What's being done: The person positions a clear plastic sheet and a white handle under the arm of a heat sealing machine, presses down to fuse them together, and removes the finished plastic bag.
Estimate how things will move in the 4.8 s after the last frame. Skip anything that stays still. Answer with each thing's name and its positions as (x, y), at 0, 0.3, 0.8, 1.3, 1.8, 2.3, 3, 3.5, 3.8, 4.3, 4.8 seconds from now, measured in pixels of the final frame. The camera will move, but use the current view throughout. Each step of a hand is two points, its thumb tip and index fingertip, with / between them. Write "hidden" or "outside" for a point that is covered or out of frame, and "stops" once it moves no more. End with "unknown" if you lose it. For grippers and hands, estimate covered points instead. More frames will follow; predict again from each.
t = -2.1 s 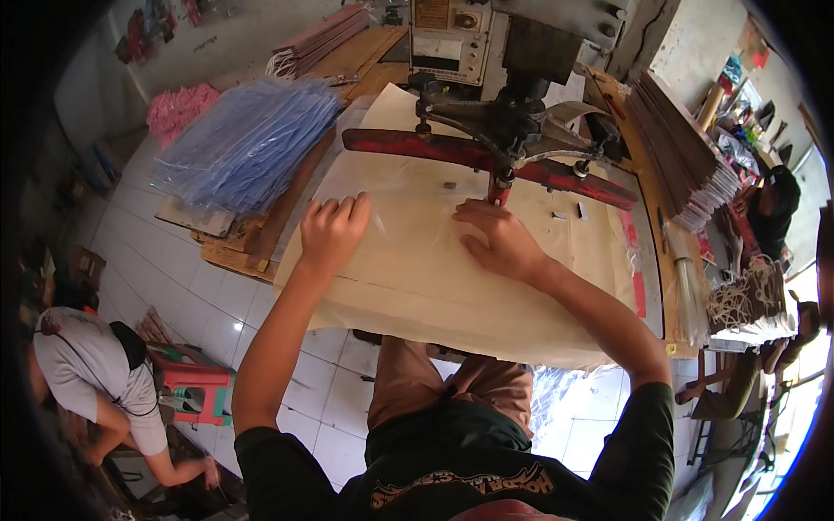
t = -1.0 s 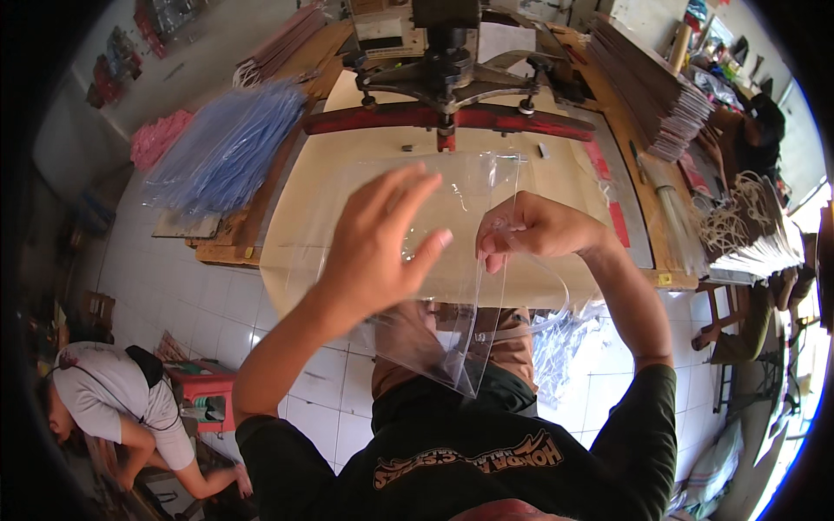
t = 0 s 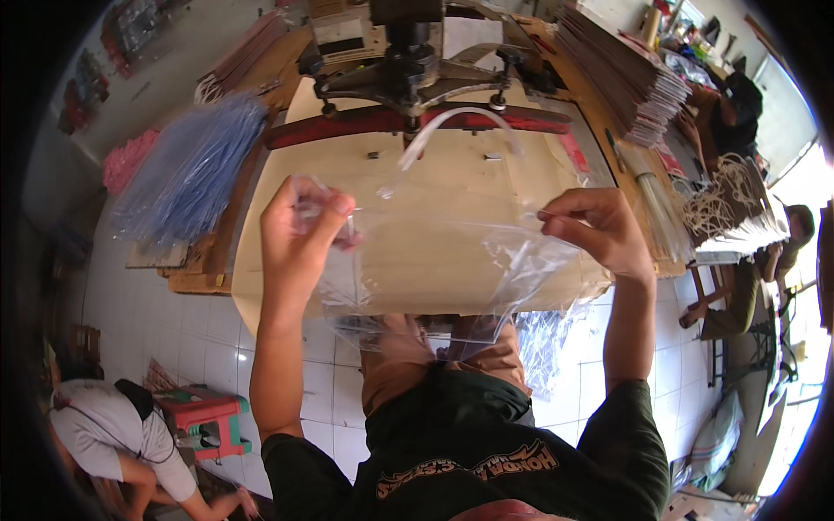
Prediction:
clear plastic bag with handle: (430, 280) (408, 279) (405, 275) (411, 273) (460, 276) (442, 257) (442, 242) (455, 250) (457, 250) (450, 252) (447, 252)
left hand: (345, 195)/(331, 205) (297, 208)/(289, 221) (283, 221)/(279, 227) (302, 221)/(287, 214) (384, 214)/(378, 184) (375, 186)/(377, 177) (363, 170)/(382, 154) (385, 170)/(403, 157) (390, 168)/(407, 157) (378, 168)/(398, 155) (378, 166)/(396, 153)
right hand: (548, 229)/(543, 217) (510, 208)/(499, 205) (493, 215)/(481, 204) (499, 213)/(494, 206) (554, 226)/(552, 218) (536, 170)/(523, 172) (521, 147)/(503, 139) (533, 155)/(514, 146) (538, 156)/(518, 147) (530, 155)/(510, 147) (527, 157)/(508, 150)

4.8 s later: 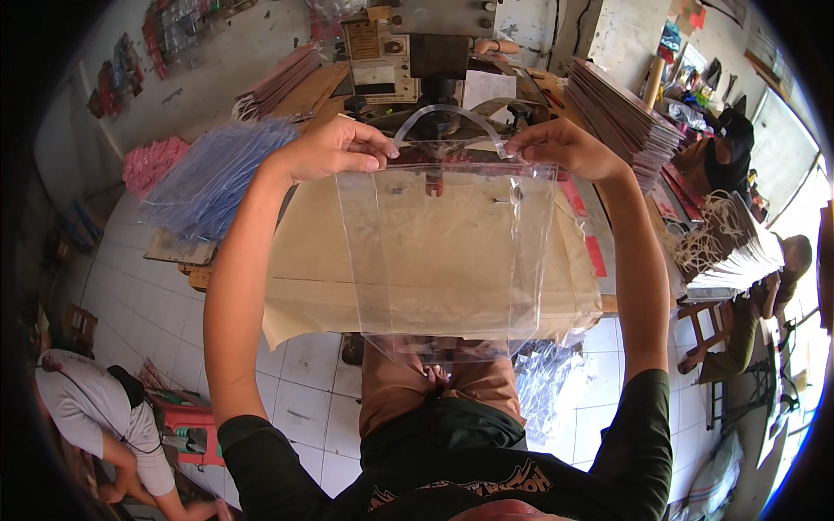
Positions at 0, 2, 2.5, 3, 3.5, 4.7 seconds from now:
clear plastic bag with handle: (446, 253) (469, 299) (468, 281) (495, 333) (456, 338) (476, 273)
left hand: (377, 167)/(394, 153) (444, 213)/(453, 220) (436, 232)/(446, 235) (487, 247)/(474, 237) (465, 196)/(440, 143) (373, 275)/(367, 250)
right hand: (525, 157)/(507, 150) (492, 207)/(457, 157) (542, 277)/(512, 241) (507, 167)/(474, 122) (518, 172)/(500, 165) (618, 251)/(618, 239)

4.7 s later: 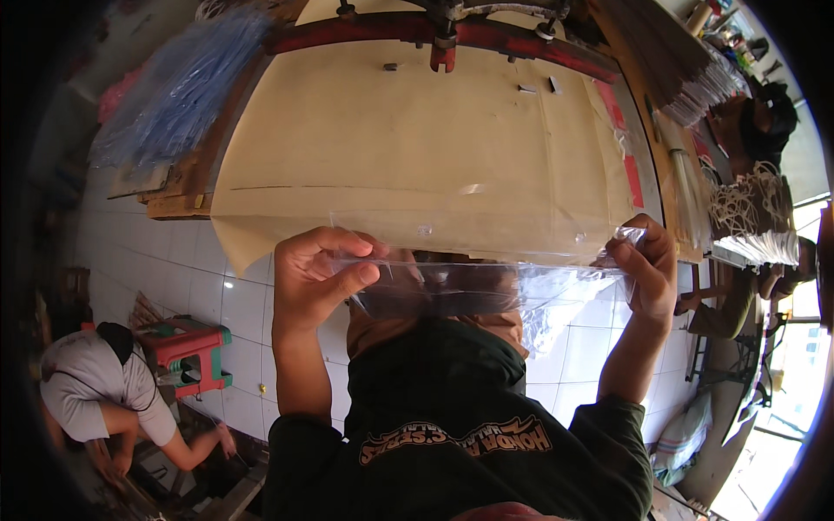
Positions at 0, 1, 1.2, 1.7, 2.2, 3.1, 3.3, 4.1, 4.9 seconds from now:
clear plastic bag with handle: (476, 274) (448, 250) (450, 241) (461, 252) (465, 258) (453, 274) (452, 274) (455, 271) (436, 267)
left hand: (372, 276)/(366, 250) (337, 253)/(314, 209) (339, 247)/(324, 216) (354, 254)/(339, 241) (355, 173)/(362, 176) (377, 192)/(371, 177) (379, 201)/(372, 179) (382, 199)/(386, 174) (372, 234)/(372, 175)
right hand: (617, 251)/(618, 238) (558, 271)/(583, 197) (563, 253)/(586, 197) (591, 260)/(602, 238) (597, 191)/(583, 200) (545, 209)/(550, 181) (549, 217)/(544, 189) (539, 199)/(540, 175) (514, 250)/(528, 189)

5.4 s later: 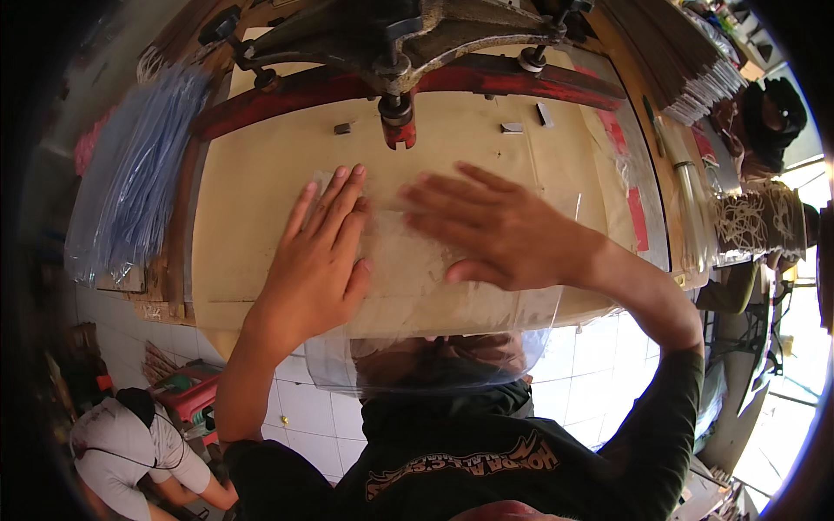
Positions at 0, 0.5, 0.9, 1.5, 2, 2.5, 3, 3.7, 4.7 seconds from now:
clear plastic bag with handle: (430, 287) (438, 282) (450, 286) (441, 300) (455, 313) (403, 391) (435, 408) (231, 481) (289, 299)
left hand: (368, 256)/(372, 191) (386, 258)/(408, 199) (380, 238)/(402, 191) (362, 204)/(336, 163) (289, 232)/(296, 209) (384, 336)/(381, 297) (463, 308)/(362, 240) (455, 437)/(464, 366) (315, 416)/(292, 388)
right hand: (452, 276)/(424, 214) (513, 279)/(490, 209) (547, 241)/(525, 190) (559, 254)/(558, 224) (590, 291)/(586, 265) (583, 434)/(551, 309) (444, 411)/(463, 339) unknown

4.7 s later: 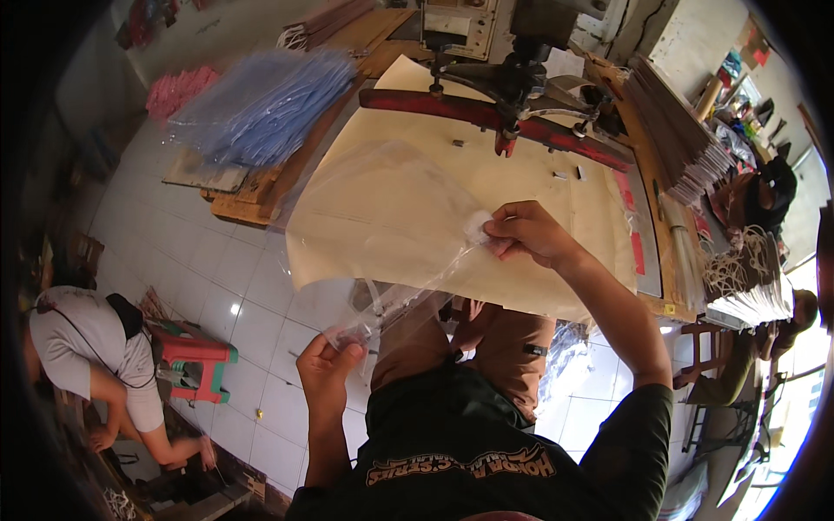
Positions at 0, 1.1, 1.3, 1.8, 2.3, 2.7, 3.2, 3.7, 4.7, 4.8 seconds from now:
clear plastic bag with handle: (384, 234) (419, 155) (433, 148) (437, 140) (454, 136) (466, 137) (467, 134) (473, 137) (496, 140) (499, 141)
left hand: (356, 348)/(341, 323) (356, 169)/(347, 147) (372, 165)/(362, 142) (363, 155)/(353, 132) (392, 146)/(381, 127) (399, 144)/(395, 128) (393, 131)/(388, 126) (402, 138)/(394, 124) (431, 129)/(432, 133) (437, 128)/(438, 131)
right hand: (487, 225)/(488, 230) (514, 169)/(507, 168) (524, 167)/(518, 166) (512, 158)/(506, 158) (538, 163)/(527, 160) (550, 168)/(540, 165) (536, 163)/(527, 162) (543, 167)/(537, 165) (568, 173)/(563, 171) (572, 174)/(568, 171)

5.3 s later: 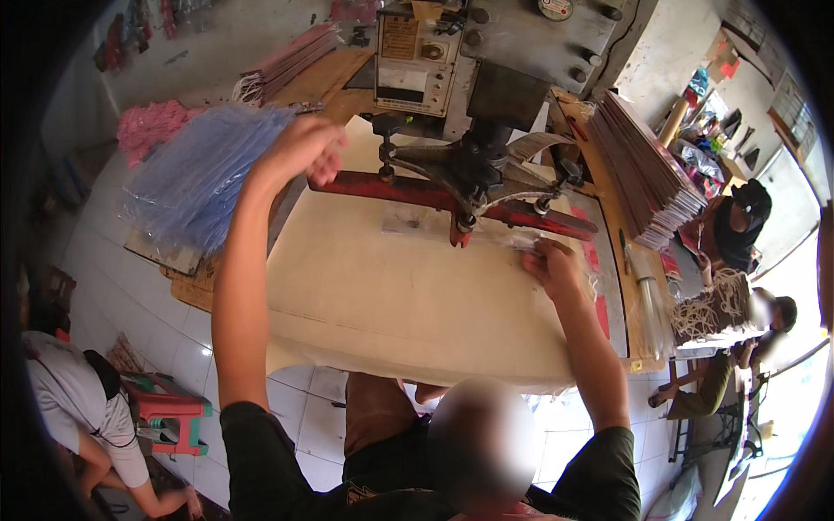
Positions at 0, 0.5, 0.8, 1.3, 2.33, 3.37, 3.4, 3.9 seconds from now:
clear plastic bag with handle: (463, 215) (454, 213) (453, 214) (456, 199) (450, 194) (464, 217) stops
left hand: (341, 138)/(341, 152) (409, 157)/(411, 134) (409, 148)/(417, 134) (418, 120)/(423, 107) (424, 102)/(421, 94) (387, 234)/(387, 226) stops

